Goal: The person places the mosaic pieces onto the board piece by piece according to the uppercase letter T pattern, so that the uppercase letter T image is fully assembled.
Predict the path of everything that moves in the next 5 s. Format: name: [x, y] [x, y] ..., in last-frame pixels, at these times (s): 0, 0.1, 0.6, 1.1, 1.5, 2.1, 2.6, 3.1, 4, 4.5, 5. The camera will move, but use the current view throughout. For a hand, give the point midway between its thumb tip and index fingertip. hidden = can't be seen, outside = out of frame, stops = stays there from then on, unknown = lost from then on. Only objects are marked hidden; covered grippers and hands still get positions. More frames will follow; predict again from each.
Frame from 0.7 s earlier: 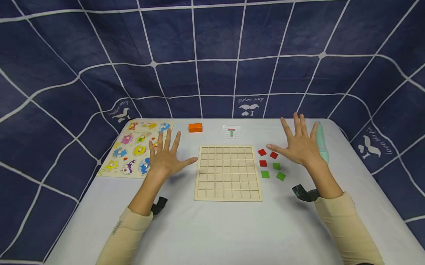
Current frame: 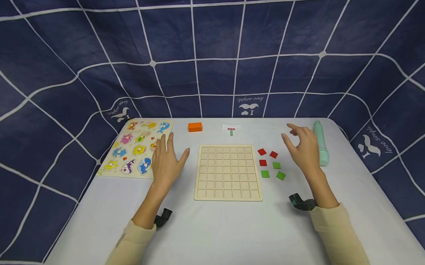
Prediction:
red square mosaic tile: [274, 155] [274, 155] [274, 155] [274, 155] [274, 153] [272, 149] [251, 145] [224, 146] [218, 155] stops
left hand: [176, 142] [177, 144] [192, 160] [198, 174] [200, 178] [201, 179] unknown
right hand: [286, 130] [287, 132] [282, 145] [275, 154] [275, 156] [273, 151] [251, 146] [223, 147] [215, 156] [216, 156] [222, 154]

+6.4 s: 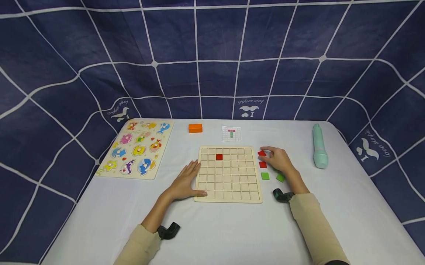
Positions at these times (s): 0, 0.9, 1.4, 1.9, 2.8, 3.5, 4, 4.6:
red square mosaic tile: [262, 153] [263, 155] [255, 150] [230, 152] [227, 156] stops
right hand: [259, 154] [264, 157] [255, 152] [230, 153] [226, 158] [225, 158] [232, 159] [260, 162]

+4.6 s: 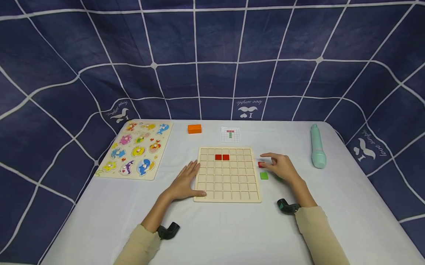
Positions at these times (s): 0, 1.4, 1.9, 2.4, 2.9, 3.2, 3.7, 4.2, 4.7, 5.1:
red square mosaic tile: [261, 165] [263, 164] [258, 158] [239, 154] [234, 155] stops
right hand: [259, 162] [263, 166] [259, 160] [239, 155] [233, 155] [233, 157] [232, 158] [239, 159] [259, 169] [263, 174]

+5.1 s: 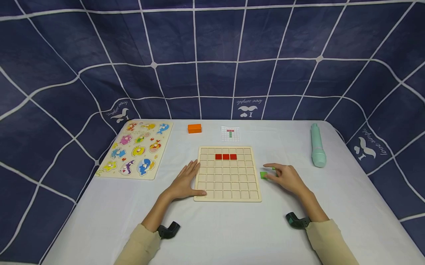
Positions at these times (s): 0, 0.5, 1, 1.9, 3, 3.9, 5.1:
green square mosaic tile: [263, 175] [264, 175] [264, 175] [245, 168] [226, 162] stops
right hand: [263, 173] [262, 177] [263, 177] [244, 169] [224, 163] [224, 164] [276, 164]

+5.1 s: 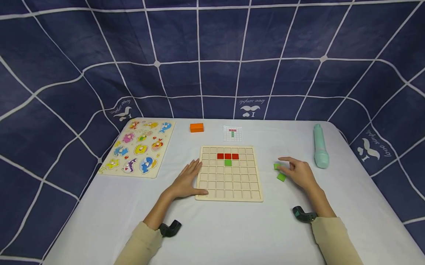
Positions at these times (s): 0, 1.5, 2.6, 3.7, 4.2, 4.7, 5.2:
green square mosaic tile: [277, 166] [276, 162] [232, 164] [228, 169] stops
right hand: [279, 165] [278, 165] [232, 165] [226, 171] [233, 170] [263, 173] [284, 176]

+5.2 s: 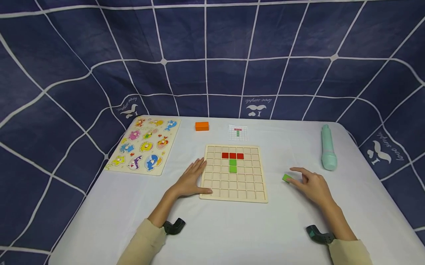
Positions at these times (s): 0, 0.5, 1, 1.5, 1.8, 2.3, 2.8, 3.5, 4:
green square mosaic tile: [286, 178] [286, 178] [287, 179] [286, 173] [272, 169] [241, 169] [233, 172] [232, 176] [233, 176]
right hand: [290, 177] [288, 180] [289, 182] [287, 176] [272, 172] [240, 171] [230, 174] [230, 179] [231, 178]

